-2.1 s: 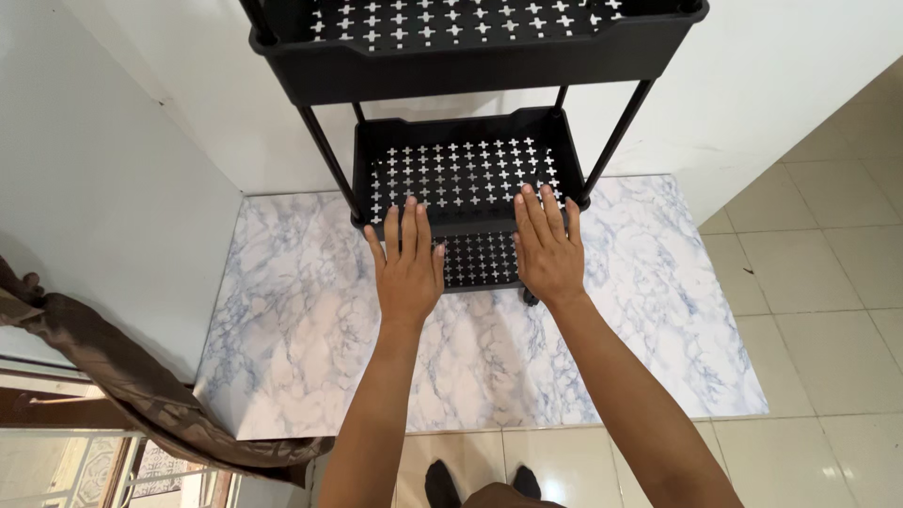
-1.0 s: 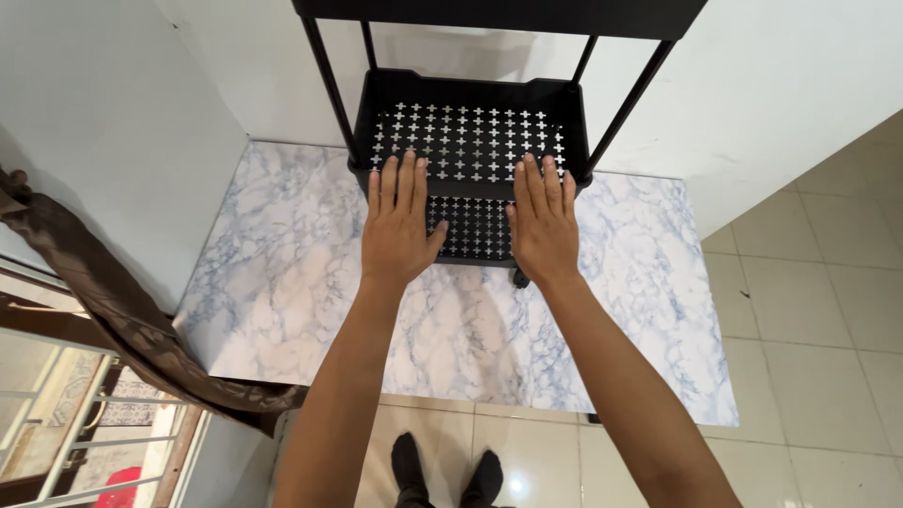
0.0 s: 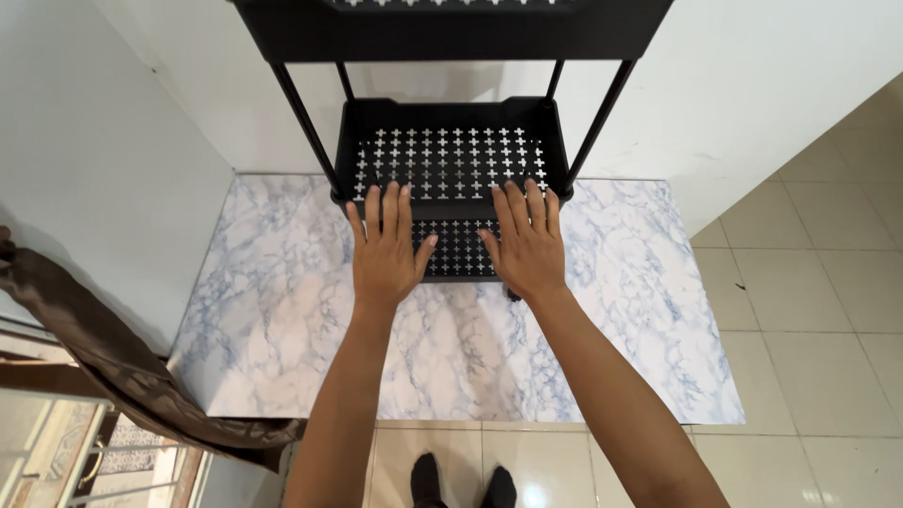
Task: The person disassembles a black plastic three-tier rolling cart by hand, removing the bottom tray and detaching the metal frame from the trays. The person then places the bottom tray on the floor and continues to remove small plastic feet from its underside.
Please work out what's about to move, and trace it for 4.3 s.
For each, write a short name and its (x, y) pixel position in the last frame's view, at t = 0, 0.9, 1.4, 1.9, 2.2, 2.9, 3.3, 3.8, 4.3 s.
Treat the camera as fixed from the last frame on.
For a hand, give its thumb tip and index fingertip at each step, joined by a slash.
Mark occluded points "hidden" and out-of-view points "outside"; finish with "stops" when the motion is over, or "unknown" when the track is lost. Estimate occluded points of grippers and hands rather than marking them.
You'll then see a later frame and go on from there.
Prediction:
black plastic tiered rolling cart: (450, 104) (450, 104) (450, 104) (450, 104) (450, 104) (450, 92) (475, 98) (511, 89) (445, 126)
left hand: (436, 232)/(402, 188) (430, 239)/(418, 197) (410, 242)/(420, 201) (411, 242)/(416, 197) (364, 213)/(306, 180) (356, 199)/(337, 180) (374, 208)/(357, 187) (423, 215)/(398, 188) (439, 255)/(427, 245)
right hand: (480, 228)/(499, 185) (486, 215)/(509, 202) (490, 217)/(511, 204) (498, 225)/(512, 201) (506, 242)/(502, 216) (546, 206)/(550, 194) (566, 199)/(562, 194) (635, 174)/(641, 161) (607, 161)/(641, 135)

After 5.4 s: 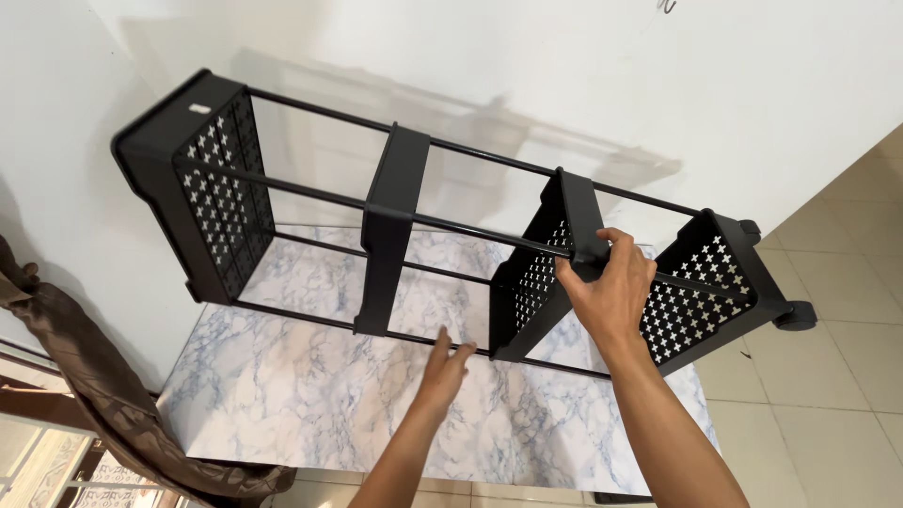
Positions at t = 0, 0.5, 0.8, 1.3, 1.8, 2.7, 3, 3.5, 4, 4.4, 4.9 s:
black plastic tiered rolling cart: (466, 251) (474, 280) (483, 293) (494, 288) (502, 274) (497, 280) (489, 289) (472, 273) (460, 273) (415, 241) (402, 219)
left hand: (470, 346)/(442, 329) (411, 282)/(386, 240) (411, 298)/(379, 247) (417, 314)/(386, 260) (428, 318)/(396, 261) (423, 330)/(390, 279) (425, 339)/(399, 290) (280, 311)/(261, 283) (306, 315)/(292, 277) (310, 311)/(282, 269) (326, 315)/(294, 269)
right hand: (559, 259)/(603, 235) (557, 278)/(597, 259) (551, 294)/(588, 271) (564, 311)/(600, 287) (574, 313)/(607, 288) (563, 329)/(595, 295) (580, 345)/(611, 308) (646, 336)/(649, 328) (360, 358)/(367, 332) (304, 358)/(320, 342) (317, 351)/(337, 346)

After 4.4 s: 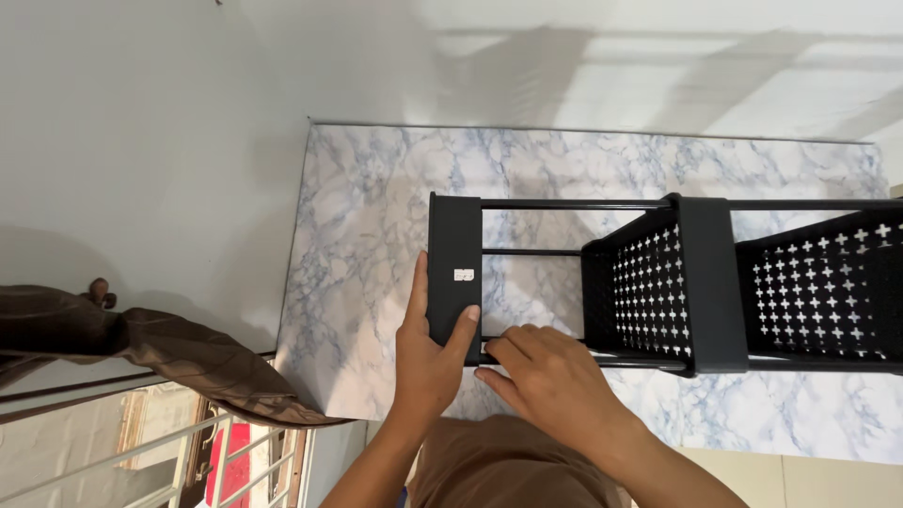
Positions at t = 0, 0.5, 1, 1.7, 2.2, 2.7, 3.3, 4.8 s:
black plastic tiered rolling cart: (734, 289) (721, 265) (706, 256) (707, 251) (708, 253) (710, 258) (709, 257) (726, 282)
left hand: (471, 311)/(420, 254) (490, 313)/(431, 247) (491, 312)/(431, 245) (492, 306)/(439, 242) (491, 305)/(440, 241) (494, 309)/(443, 246) (494, 308)/(440, 245) (487, 341)/(442, 276)
right hand: (483, 378)/(498, 356) (489, 360)/(511, 352) (493, 357)/(519, 355) (494, 359)/(515, 341) (498, 352)/(513, 340) (501, 355)/(520, 349) (501, 356)/(523, 352) (513, 358)/(519, 320)

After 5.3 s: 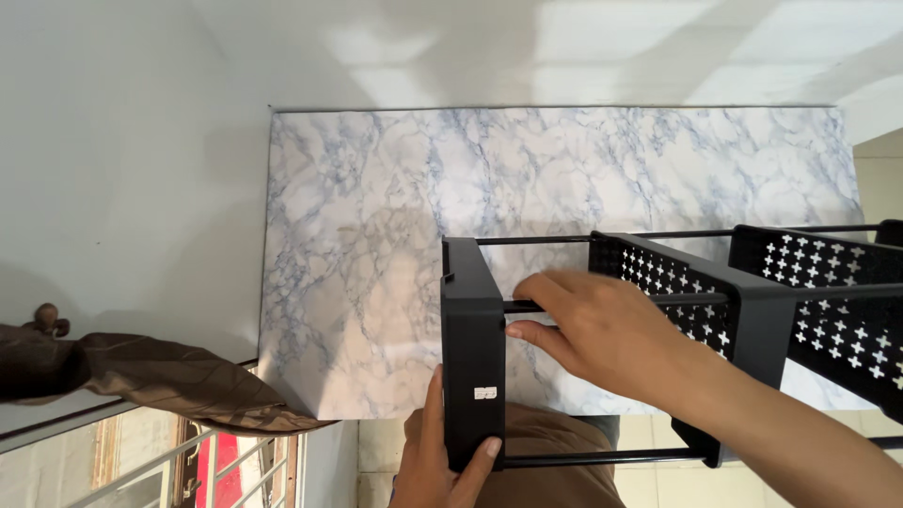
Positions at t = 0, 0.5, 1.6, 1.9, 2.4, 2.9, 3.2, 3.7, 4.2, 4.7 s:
black plastic tiered rolling cart: (762, 332) (748, 351) (727, 310) (725, 310) (727, 312) stops
left hand: (486, 444)/(434, 369) (486, 346)/(456, 281) (476, 321)/(481, 336) (479, 324)/(481, 346) stops
right hand: (514, 334)/(522, 298) (512, 375)/(518, 345) (506, 377)/(516, 347) (513, 379)/(523, 350) (516, 381)/(528, 354) (516, 377)/(533, 354) (513, 379)/(541, 358) stops

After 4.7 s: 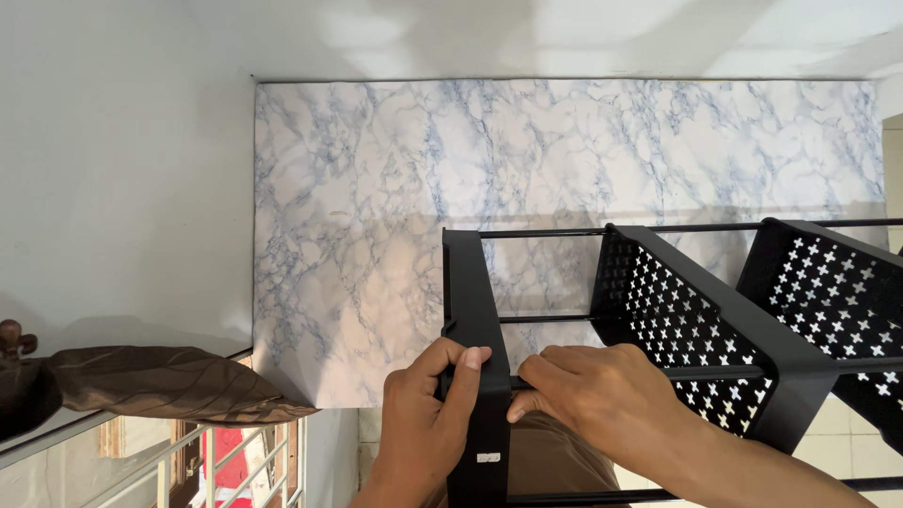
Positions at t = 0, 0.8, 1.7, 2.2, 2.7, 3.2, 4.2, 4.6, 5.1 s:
black plastic tiered rolling cart: (769, 353) (766, 364) (768, 353) (769, 354) (769, 356) (779, 334) (809, 320) (801, 324) (792, 328)
left hand: (474, 352)/(476, 377) (472, 352)/(472, 367) (469, 352)/(474, 368) (469, 349)/(469, 377) (468, 348)/(470, 376) (478, 369)/(411, 289) (469, 328)/(415, 267) outside/(494, 450) outside/(544, 447)
right hand: (510, 411)/(546, 390) (502, 423)/(518, 377) (506, 415)/(539, 386) (503, 412)/(541, 386) (504, 413)/(542, 385) (502, 347)/(520, 306) (493, 421)/(514, 392) (508, 416)/(509, 400) (493, 400)/(509, 378)

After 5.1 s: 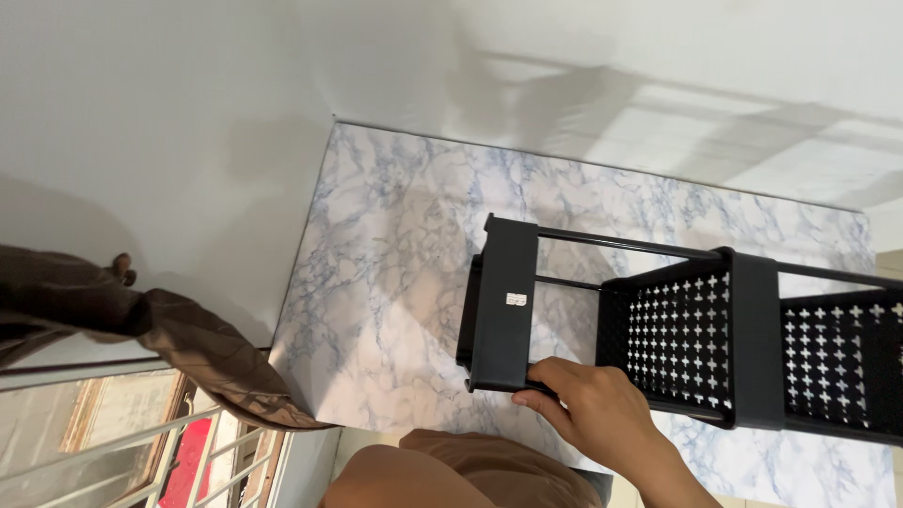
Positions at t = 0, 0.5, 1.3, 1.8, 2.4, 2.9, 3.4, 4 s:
black plastic tiered rolling cart: (765, 341) (760, 336) (779, 333) (768, 331) (763, 329) (760, 326) (763, 330) (752, 365)
left hand: (586, 440)/(576, 392) (586, 439)/(580, 392) (501, 350)/(471, 304) (501, 331)/(468, 284) (498, 330)/(468, 281) (495, 330)/(466, 282) (493, 329)/(467, 283) (473, 408)/(442, 358)
right hand: (517, 398)/(531, 384) (513, 394)/(530, 382) (522, 404)/(541, 389) (518, 399)/(536, 385) (516, 396)/(535, 391) (515, 397)/(538, 395) (513, 400)/(539, 397) (575, 374)/(582, 322)

